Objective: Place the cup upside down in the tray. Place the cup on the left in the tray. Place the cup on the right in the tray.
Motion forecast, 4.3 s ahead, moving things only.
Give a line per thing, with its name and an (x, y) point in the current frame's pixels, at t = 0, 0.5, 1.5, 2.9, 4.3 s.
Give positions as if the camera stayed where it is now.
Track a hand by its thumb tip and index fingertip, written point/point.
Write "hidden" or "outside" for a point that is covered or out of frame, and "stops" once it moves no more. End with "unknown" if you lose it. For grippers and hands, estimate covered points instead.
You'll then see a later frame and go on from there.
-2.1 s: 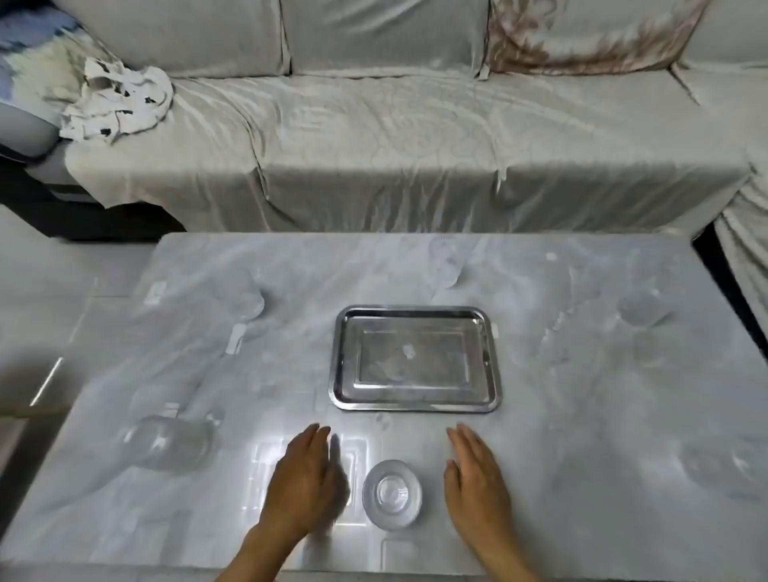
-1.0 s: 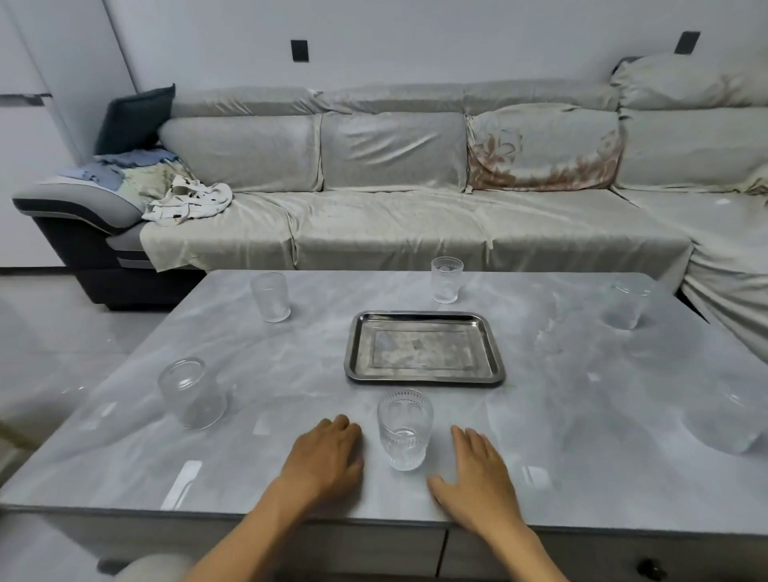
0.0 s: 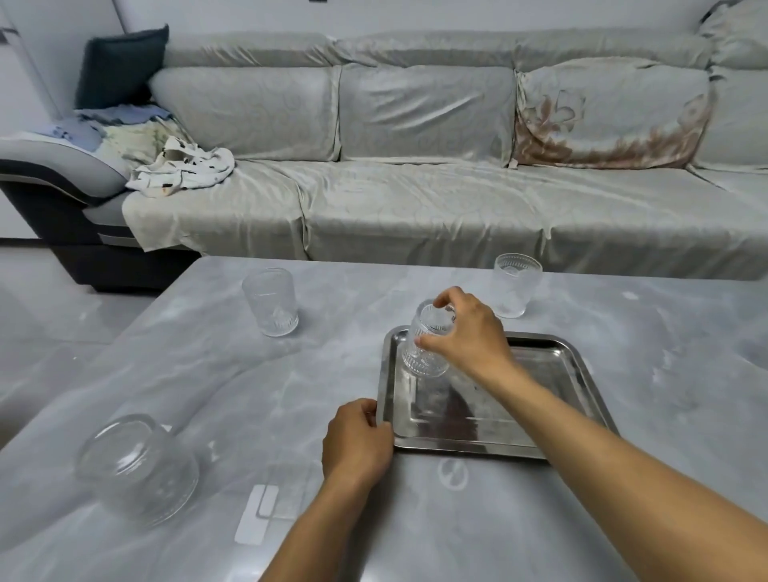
clear ribbed glass cup: (137, 469) (137, 469) (437, 411) (478, 346) (478, 346)
clear ribbed glass cup: hidden hidden hidden outside (530, 344)
left hand: (382, 425)/(392, 420) (382, 422)/(380, 403) (499, 467)/(463, 348) (638, 568)/(620, 519) (462, 448)/(478, 450)
right hand: (413, 340)/(435, 308) (404, 364)/(422, 309) (418, 485)/(444, 376) outside (504, 374)/(546, 335)

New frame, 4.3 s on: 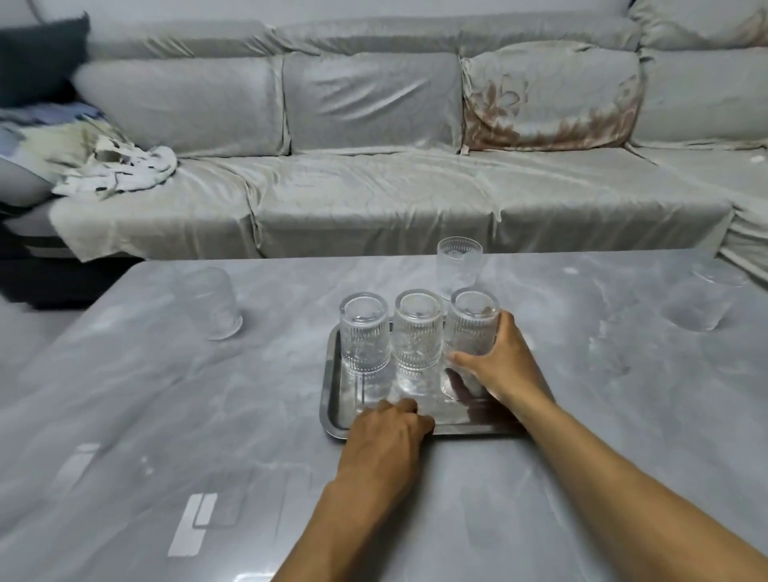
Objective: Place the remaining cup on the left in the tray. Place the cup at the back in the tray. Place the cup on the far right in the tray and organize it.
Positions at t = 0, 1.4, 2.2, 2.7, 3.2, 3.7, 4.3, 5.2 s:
clear ribbed glass cup: (212, 304) (331, 345) (367, 380) stops
clear ribbed glass cup: (458, 263) (458, 263) (458, 263) (458, 263) (448, 261) (401, 277) (437, 364) (424, 374)
left hand: (404, 433)/(421, 433) (321, 386)/(322, 388) (309, 404)/(330, 400) (291, 315)/(304, 306) (296, 303)/(319, 304) (401, 305)/(356, 265) (384, 341)/(382, 317) (614, 436)/(610, 392)
right hand: (446, 356)/(485, 313) (400, 358)/(370, 378) (343, 395)/(386, 337) (443, 276)/(440, 258) (452, 247)/(450, 259) (456, 354)/(435, 303) (415, 392)/(451, 338) (617, 360)/(642, 318)

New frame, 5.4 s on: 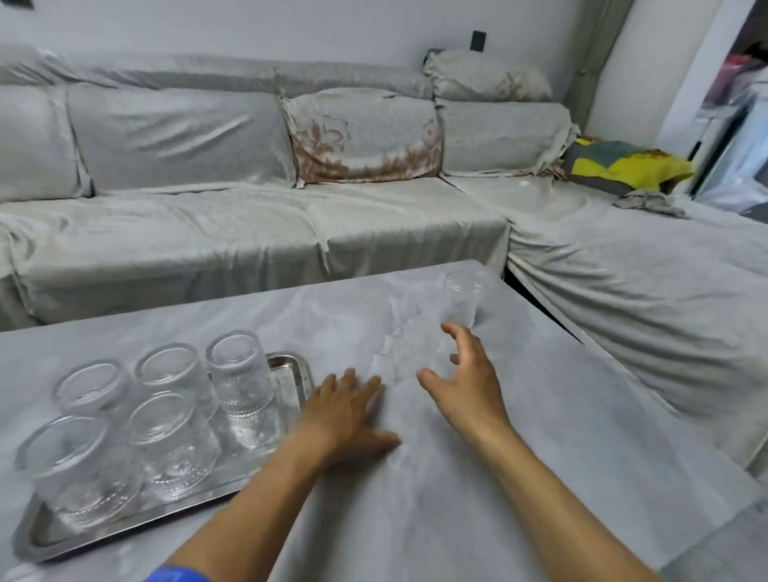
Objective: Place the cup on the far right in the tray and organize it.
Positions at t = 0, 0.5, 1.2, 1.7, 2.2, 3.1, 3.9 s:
clear ribbed glass cup: (460, 299) (460, 295) (267, 404) (238, 420) (257, 417) (228, 432) (244, 424)
left hand: (400, 437)/(378, 377) (408, 437)/(386, 368) (166, 542)/(178, 506) (32, 532)/(40, 497) (44, 523)/(62, 402) (81, 421)/(96, 377) (21, 404)/(33, 385)
right hand: (420, 368)/(444, 323) (442, 302)/(467, 269) (227, 429)/(281, 351) (211, 453)/(236, 370) (273, 449)/(257, 355) (143, 408)/(155, 361) (252, 361)/(260, 337)

